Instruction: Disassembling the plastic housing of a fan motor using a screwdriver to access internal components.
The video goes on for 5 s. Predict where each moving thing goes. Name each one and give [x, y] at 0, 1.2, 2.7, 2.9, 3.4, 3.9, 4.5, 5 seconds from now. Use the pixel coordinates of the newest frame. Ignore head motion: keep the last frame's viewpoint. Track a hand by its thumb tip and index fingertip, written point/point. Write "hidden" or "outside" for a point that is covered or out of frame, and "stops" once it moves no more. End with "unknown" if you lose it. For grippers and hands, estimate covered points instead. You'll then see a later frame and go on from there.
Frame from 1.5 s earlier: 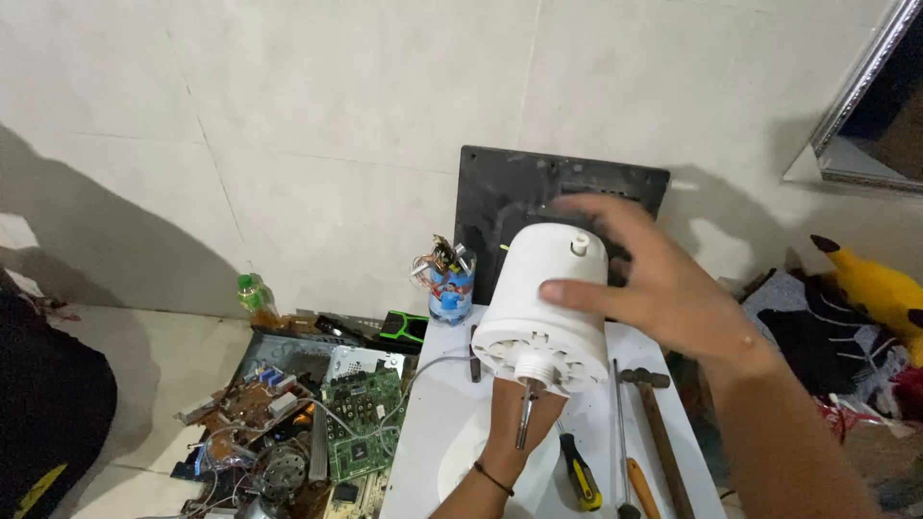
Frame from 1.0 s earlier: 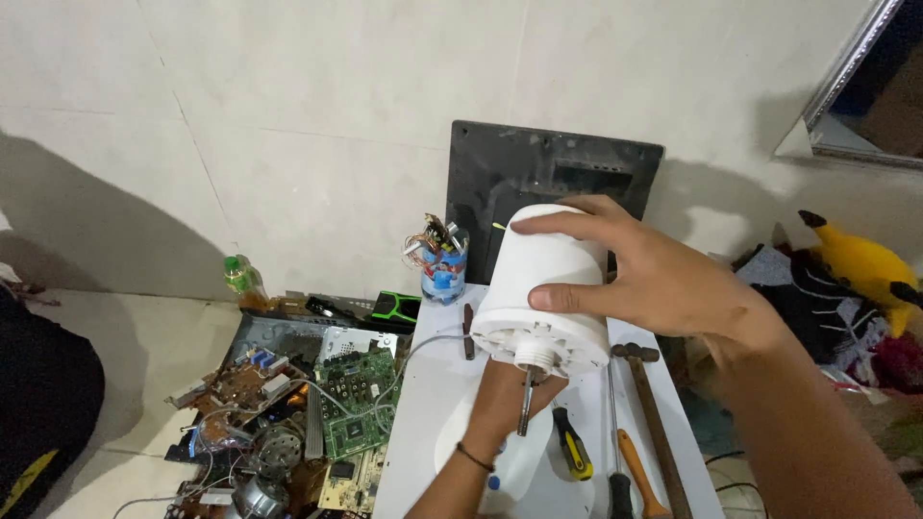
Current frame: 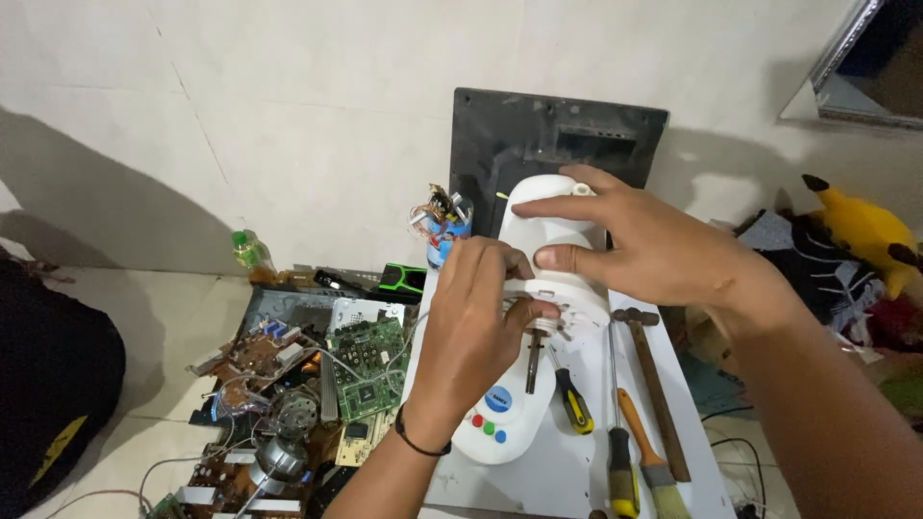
white table fan body with motor housing: [554, 283] [541, 263] [536, 264] [534, 264] [536, 266] [553, 259] [539, 287] [535, 288]
long screwdriver with black and yellow handle: [560, 369] [560, 369] [560, 369] [560, 369] [560, 369] [560, 369] [554, 364] [621, 378]
left hand: [554, 305]/[526, 277] [601, 285]/[487, 213] [571, 288]/[482, 213] [573, 287]/[488, 214] [557, 315]/[501, 213] [564, 300]/[601, 151] [567, 282]/[575, 144] [551, 267]/[578, 153]
right hand: [546, 259]/[524, 216] [575, 295]/[580, 173] [561, 299]/[589, 170] [561, 298]/[590, 172] [569, 297]/[594, 176] [563, 292]/[597, 181] [538, 393]/[563, 364] [630, 384]/[614, 363]

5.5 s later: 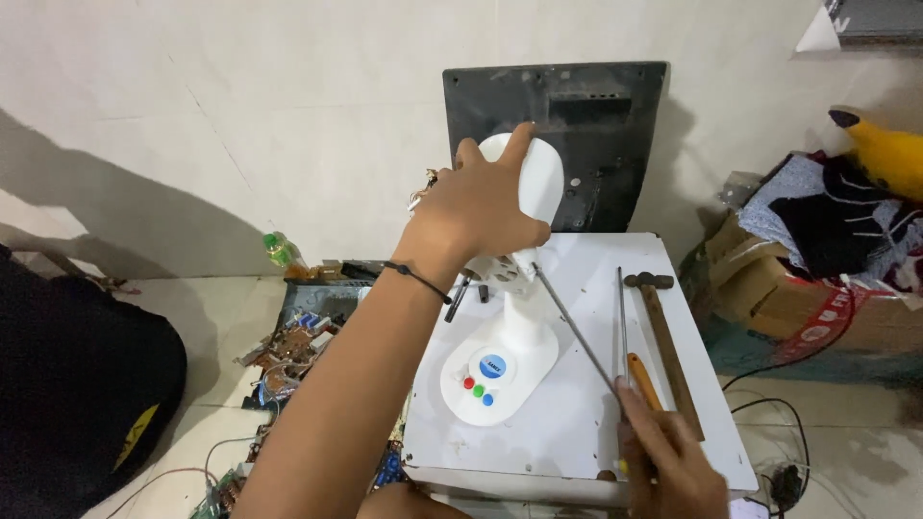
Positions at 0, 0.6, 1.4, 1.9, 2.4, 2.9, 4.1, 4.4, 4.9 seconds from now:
long screwdriver with black and yellow handle: [617, 392] [663, 390] [695, 381] [719, 339] [711, 321] [607, 360] [571, 373] [574, 370] [562, 384]
left hand: [532, 233]/[526, 126] [519, 231]/[520, 128] [513, 230]/[523, 128] [505, 237]/[524, 130] [526, 245]/[533, 136] [550, 258]/[535, 139] [532, 236]/[515, 121] stops
right hand: [625, 438]/[621, 389] [708, 439]/[680, 380] [756, 446]/[710, 374] [793, 371]/[738, 331] [751, 340]/[716, 323] [614, 401]/[601, 349] [574, 403]/[569, 356] [577, 401]/[575, 358] [562, 404]/[547, 369]

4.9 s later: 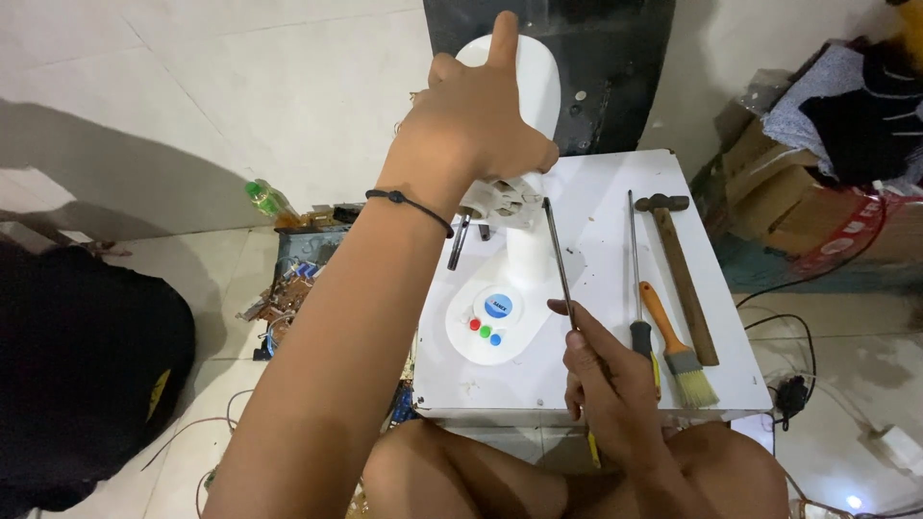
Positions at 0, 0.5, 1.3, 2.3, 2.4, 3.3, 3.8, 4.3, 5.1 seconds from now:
long screwdriver with black and yellow handle: [573, 320] [565, 328] [593, 292] [571, 319] [576, 317] [604, 303] [616, 304] stops
right hand: [573, 340]/[555, 305] [568, 350]/[546, 313] [595, 319]/[584, 281] [557, 304]/[542, 259] [548, 269]/[550, 216] [559, 261]/[540, 200] [564, 262]/[560, 199] [554, 253]/[550, 201] [562, 252]/[551, 199]

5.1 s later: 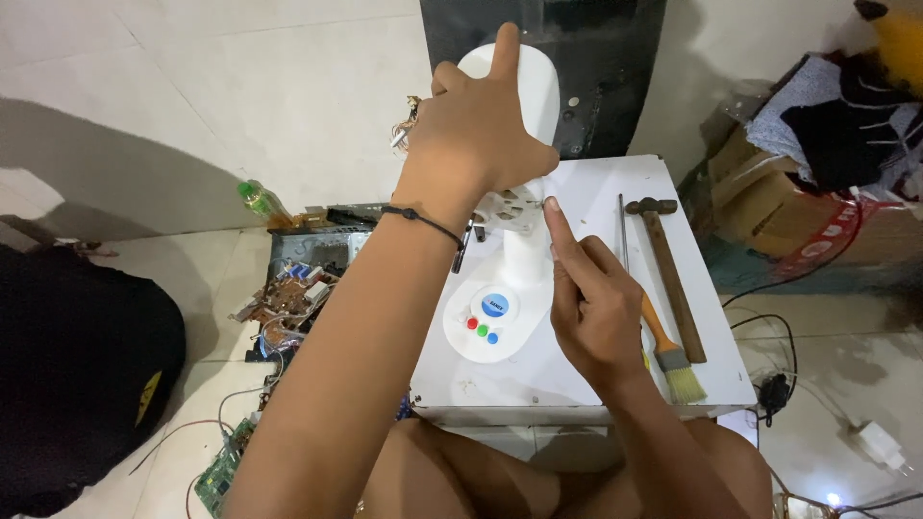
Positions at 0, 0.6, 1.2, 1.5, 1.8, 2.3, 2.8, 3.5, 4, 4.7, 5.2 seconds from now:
long screwdriver with black and yellow handle: [609, 303] [610, 305] [618, 298] [618, 298] [609, 296] [615, 303] [621, 309] [641, 301] [658, 302] [694, 257] [654, 250]
left hand: [524, 155]/[505, 21] [524, 157]/[511, 25] [515, 153]/[503, 25] [517, 152]/[500, 25] [515, 149]/[501, 11] [525, 149]/[514, 30] [517, 143]/[500, 125] [516, 147]/[512, 66] [512, 148]/[508, 84] [509, 149]/[502, 109] [523, 144]/[505, 71]
right hand: [559, 257]/[548, 205] [563, 262]/[552, 207] [564, 248]/[546, 202] [565, 250]/[551, 202] [556, 242]/[546, 200] [564, 246]/[551, 197] [571, 240]/[563, 192] [564, 240]/[556, 191] [578, 234]/[551, 183] [589, 237]/[555, 202] [560, 211]/[545, 197]

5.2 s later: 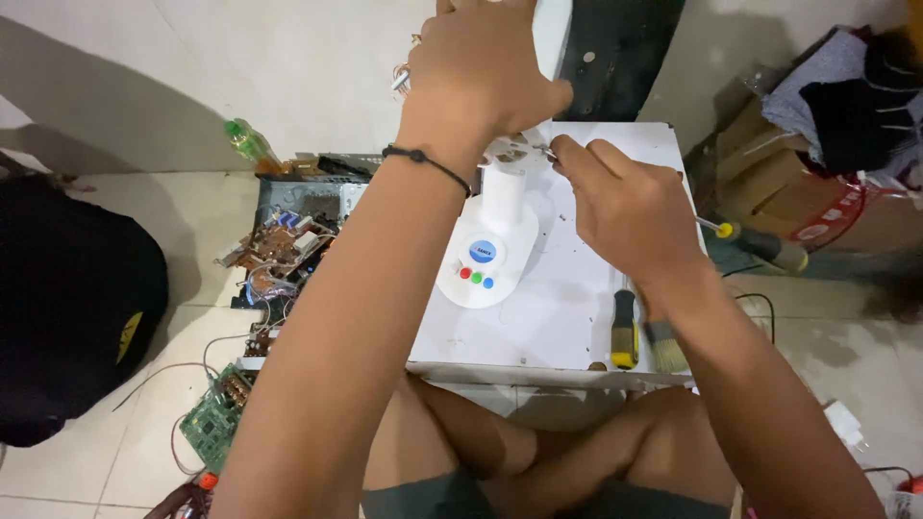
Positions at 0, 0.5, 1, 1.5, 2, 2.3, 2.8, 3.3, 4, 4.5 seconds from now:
white table fan body with motor housing: [513, 147] [511, 143] [509, 103] [494, 104] [496, 104] [500, 95] [505, 91] [503, 92] [493, 85] [493, 85]
long screwdriver with black and yellow handle: [672, 205] [639, 206] [623, 214] [625, 218] [594, 187] [590, 189] [592, 197] [588, 191] [527, 285] [300, 263]
left hand: [539, 85]/outside [538, 83]/outside [526, 170]/[511, 16] [519, 163]/[504, 22] [522, 159]/[507, 30] [523, 157]/[472, 19] [531, 151]/[455, 20] [528, 146]/[459, 17] [467, 395]/[446, 351] [142, 341]/[252, 320]
right hand: [575, 159]/[561, 142] [560, 153]/[558, 135] [555, 163]/[549, 133] [549, 169]/[540, 138] [544, 152]/[546, 136] [543, 159]/[548, 142] [533, 153]/[539, 145] [540, 153]/[541, 146] [613, 151]/[562, 138] [571, 149]/[578, 98]

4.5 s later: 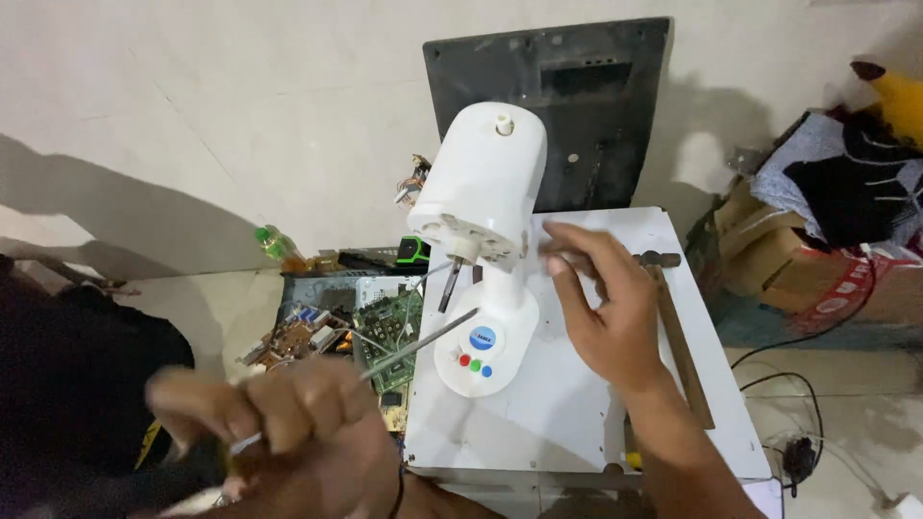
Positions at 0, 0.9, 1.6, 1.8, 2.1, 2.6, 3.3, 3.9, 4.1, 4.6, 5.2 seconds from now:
long screwdriver with black and yellow handle: [296, 412] [365, 394] [413, 396] [431, 403] [434, 403] [435, 401] [389, 362] [343, 321] [350, 320] [347, 300] [399, 259]
left hand: [163, 505]/[255, 462] [367, 427]/[332, 446] [369, 468]/[388, 477] [445, 466]/[406, 491] [461, 463]/[413, 486] [412, 481]/[415, 485] [360, 398]/[376, 423] [355, 313]/[351, 353] [359, 299]/[360, 343] [355, 278]/[355, 328] [373, 241]/[368, 308]
right hand: [547, 270]/[547, 230] [536, 272]/[522, 222] [531, 273]/[520, 221] [527, 271]/[521, 220] [526, 272]/[519, 222] [522, 267]/[521, 221] [534, 263]/[529, 223] [538, 259]/[501, 204] [539, 255]/[483, 181] [552, 251]/[449, 183] [560, 252]/[461, 183]

